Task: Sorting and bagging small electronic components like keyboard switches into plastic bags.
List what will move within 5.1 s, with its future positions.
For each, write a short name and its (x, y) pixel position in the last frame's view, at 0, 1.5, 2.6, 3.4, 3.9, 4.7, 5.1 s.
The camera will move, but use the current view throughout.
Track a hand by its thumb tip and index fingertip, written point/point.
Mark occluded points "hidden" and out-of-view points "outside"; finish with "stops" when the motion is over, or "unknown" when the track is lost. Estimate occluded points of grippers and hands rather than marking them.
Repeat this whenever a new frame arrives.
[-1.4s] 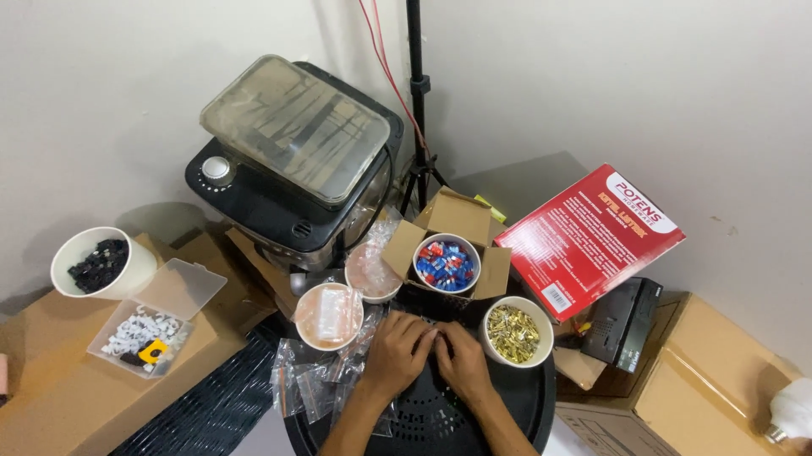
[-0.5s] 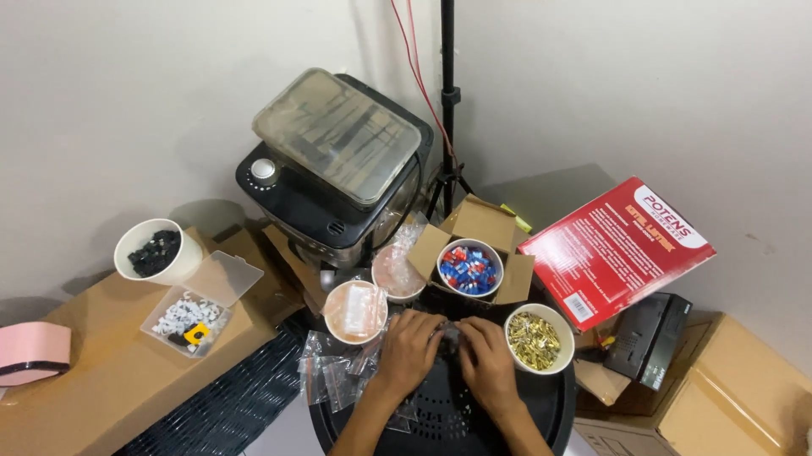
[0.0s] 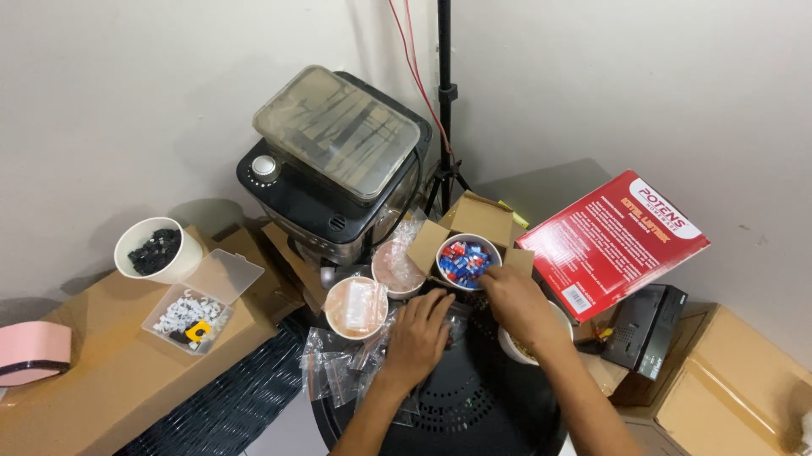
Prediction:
paper cup of red and blue connectors: (467, 262) (502, 373) (517, 401) stops
stack of empty zip bags: (362, 305) (362, 305) (360, 303) (395, 301) (464, 261) (443, 264) (445, 263)
bunch of empty zip bags: hidden hidden hidden hidden (349, 311) (359, 296) (360, 302)
zip bag of dark components: (454, 323) (435, 322) stops
left hand: (447, 321)/(452, 295) (505, 415)/(474, 341) (374, 319)/(346, 287) (399, 314)/(379, 271) (445, 307)/(436, 262) (363, 327)/(359, 315) (365, 316)/(365, 308)
right hand: (499, 294)/(484, 291) (547, 395)/(533, 371) (396, 367)/(394, 348) (424, 339)/(429, 300) (472, 267)/(470, 258) (452, 265)/(443, 253) (451, 271)/(441, 251)

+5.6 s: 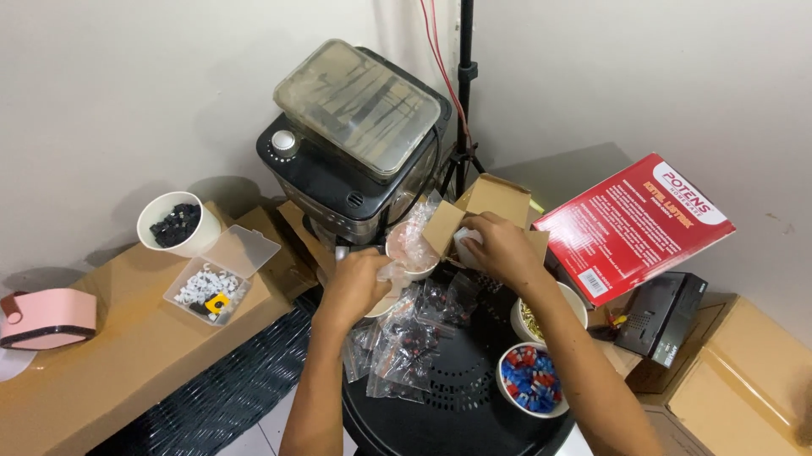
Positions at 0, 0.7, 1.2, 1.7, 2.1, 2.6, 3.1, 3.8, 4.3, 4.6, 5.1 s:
stack of empty zip bags: (467, 244) (493, 228) (470, 248) (466, 248) (464, 245) (465, 247) (466, 245) (496, 233) (488, 237) (482, 239) (473, 243)
bunch of empty zip bags: (395, 276) (478, 226) hidden hidden hidden hidden hidden hidden hidden hidden hidden
bunch of empty zip bags: hidden (374, 281) (380, 282) (384, 283) (388, 284) (387, 289) (416, 275) (496, 233) hidden hidden hidden
left hand: (389, 285)/(393, 276) (488, 246)/(477, 220) (410, 282)/(415, 280) (382, 288)/(386, 281) (376, 285)/(380, 277) (376, 291)/(377, 294) (409, 274)/(408, 268) (481, 231)/(484, 224) (478, 257)/(481, 247) (477, 260)/(475, 263) (469, 272)/(475, 273)
right hand: (466, 242)/(462, 227) (473, 247)/(474, 221) (483, 247)/(482, 241) (471, 249)/(470, 240) (476, 255)/(474, 245) (477, 255)/(474, 245) (482, 259)/(481, 252) (495, 263)/(498, 250) (500, 243)/(497, 243) (496, 245)/(496, 251) (500, 263)/(499, 268)

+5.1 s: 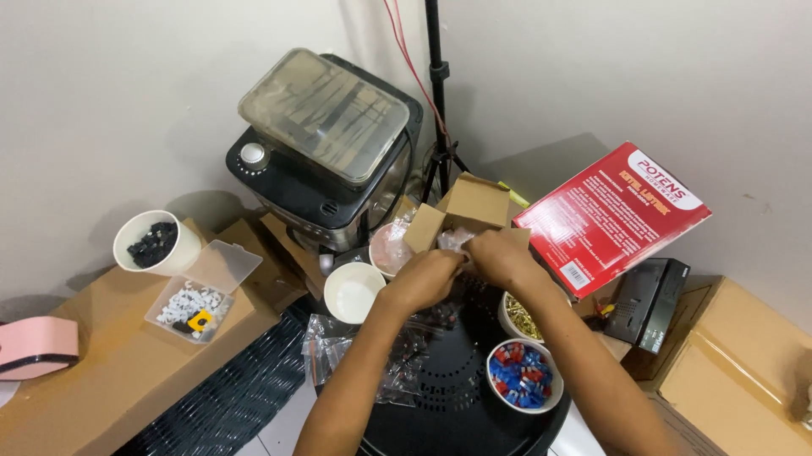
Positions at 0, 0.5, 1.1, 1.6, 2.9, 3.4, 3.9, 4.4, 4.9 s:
white paper cup: (354, 293) (362, 288) (354, 296) (361, 304) (376, 323) (376, 324) (373, 325) (379, 324) (382, 322)
pile of filled zip bags: (406, 355) (406, 355) (401, 337) (421, 336) (449, 341) (449, 333) stops
zip bag of dark components: hidden hidden hidden hidden (393, 392) (394, 393) (376, 318) (375, 309) (382, 305)
left hand: (451, 271)/(458, 272) (386, 298)/(382, 264) (366, 323)/(344, 266) (381, 336)/(356, 275) (396, 351)/(361, 298) (397, 356)/(362, 297) (382, 344)/(357, 293) (377, 328)/(356, 270) (380, 312)/(371, 266)
right hand: (483, 259)/(482, 264) (432, 299)/(427, 295) (337, 401)/(331, 347) (382, 397)/(362, 368) (397, 390)/(388, 373) (401, 388)/(401, 387) (385, 315)/(386, 310) (384, 301)/(381, 294) (401, 381)/(415, 366)

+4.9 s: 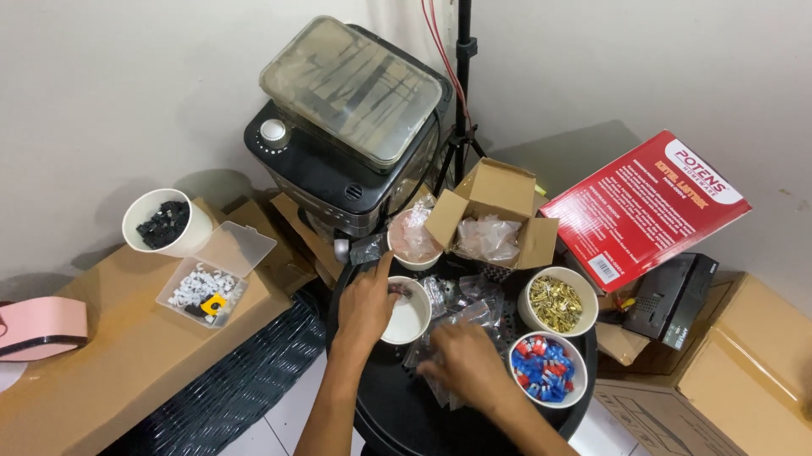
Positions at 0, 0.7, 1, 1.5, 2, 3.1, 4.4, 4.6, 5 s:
zip bag of dark components: hidden hidden (443, 351) (419, 315) (399, 303) (402, 291) hidden hidden hidden
zip bag of dark components: hidden hidden hidden hidden hidden (438, 340) (444, 308) (417, 302) (404, 303)
left hand: (397, 300)/(390, 253) (393, 305)/(382, 291) (393, 305)/(380, 296) (394, 310)/(381, 299) (390, 312)/(381, 301) (388, 300)/(387, 288) (394, 306)/(381, 291) (392, 307)/(378, 296) (384, 301)/(377, 297)
right hand: (419, 371)/(433, 355) (442, 368)/(440, 365) (442, 365)/(450, 361) (437, 310)/(429, 312) (409, 324)/(407, 301) (430, 361)/(447, 330) (461, 298)/(453, 295) (440, 292)/(433, 282) (410, 314)/(418, 273)

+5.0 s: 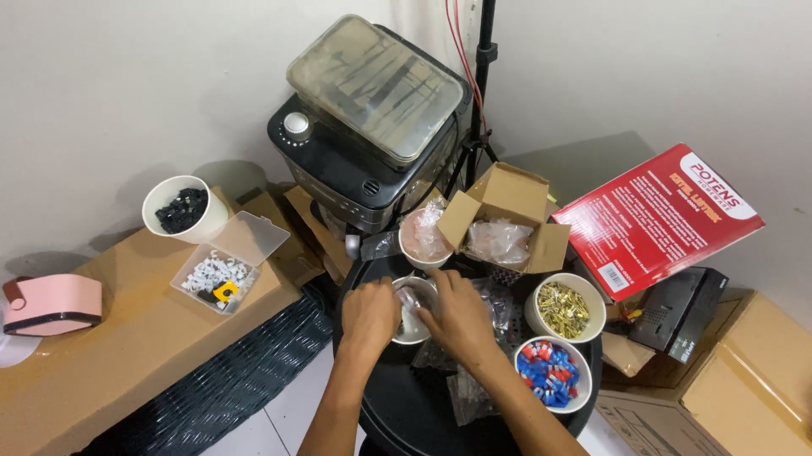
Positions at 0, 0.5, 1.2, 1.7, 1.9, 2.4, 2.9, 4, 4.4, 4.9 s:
zip bag of dark components: hidden hidden (436, 293) (449, 278) (425, 286) (415, 296) (411, 292) (417, 289) (418, 301) (419, 302)
zip bag of dark components: hidden hidden hidden hidden hidden hidden hidden (494, 304) (467, 309) (466, 300)
left hand: (392, 298)/(385, 293) (406, 298)/(408, 275) (398, 305)/(394, 276) (399, 301)/(390, 283) (403, 299)/(399, 279) (400, 297)/(396, 281) (396, 293)/(396, 275) (410, 298)/(412, 265) (415, 294)/(408, 275) (413, 294)/(402, 279)
right hand: (419, 311)/(428, 272) (431, 298)/(429, 285) (440, 311)/(445, 277) (461, 276)/(457, 272) (450, 284)/(448, 277) (422, 305)/(435, 281) (428, 301)/(433, 283) (433, 288)/(435, 279) (472, 298)/(473, 290) (481, 312)/(476, 309)

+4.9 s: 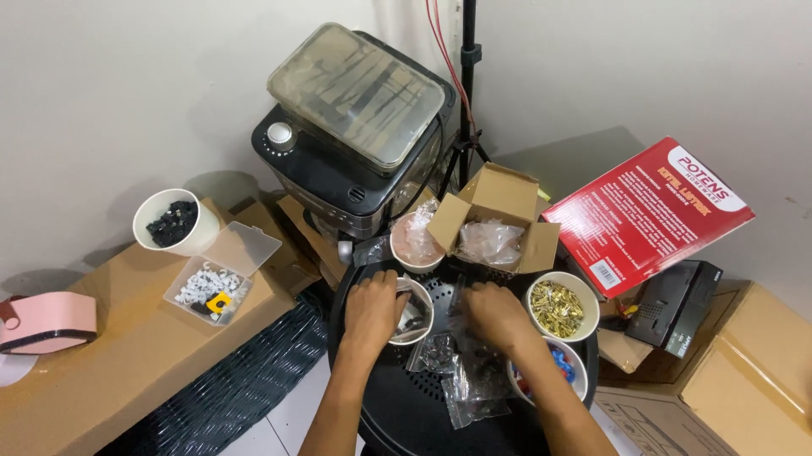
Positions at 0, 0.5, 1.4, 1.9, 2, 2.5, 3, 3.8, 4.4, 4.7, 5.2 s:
zip bag of dark components: (461, 303) (468, 284) (426, 299) (423, 294) (420, 296) (411, 303) (414, 305) (413, 300) (423, 302) stops
left hand: (406, 299)/(394, 285) (394, 303)/(386, 288) (409, 302)/(414, 283) (398, 299)/(401, 294) (399, 300)/(401, 297) (393, 299)/(400, 293) (400, 306)/(401, 298) (409, 301)/(410, 275) (417, 302)/(418, 285) (411, 297)/(403, 287) (413, 302)/(419, 274)
right hand: (475, 315)/(470, 312) (473, 275)/(462, 261) (439, 303)/(432, 282) (444, 296)/(440, 279) (440, 297)/(435, 283) (434, 290)/(425, 289) (434, 297)/(429, 294) (429, 294)/(428, 293) (439, 298)/(438, 288) (479, 310)/(472, 303) (482, 308)/(478, 308)

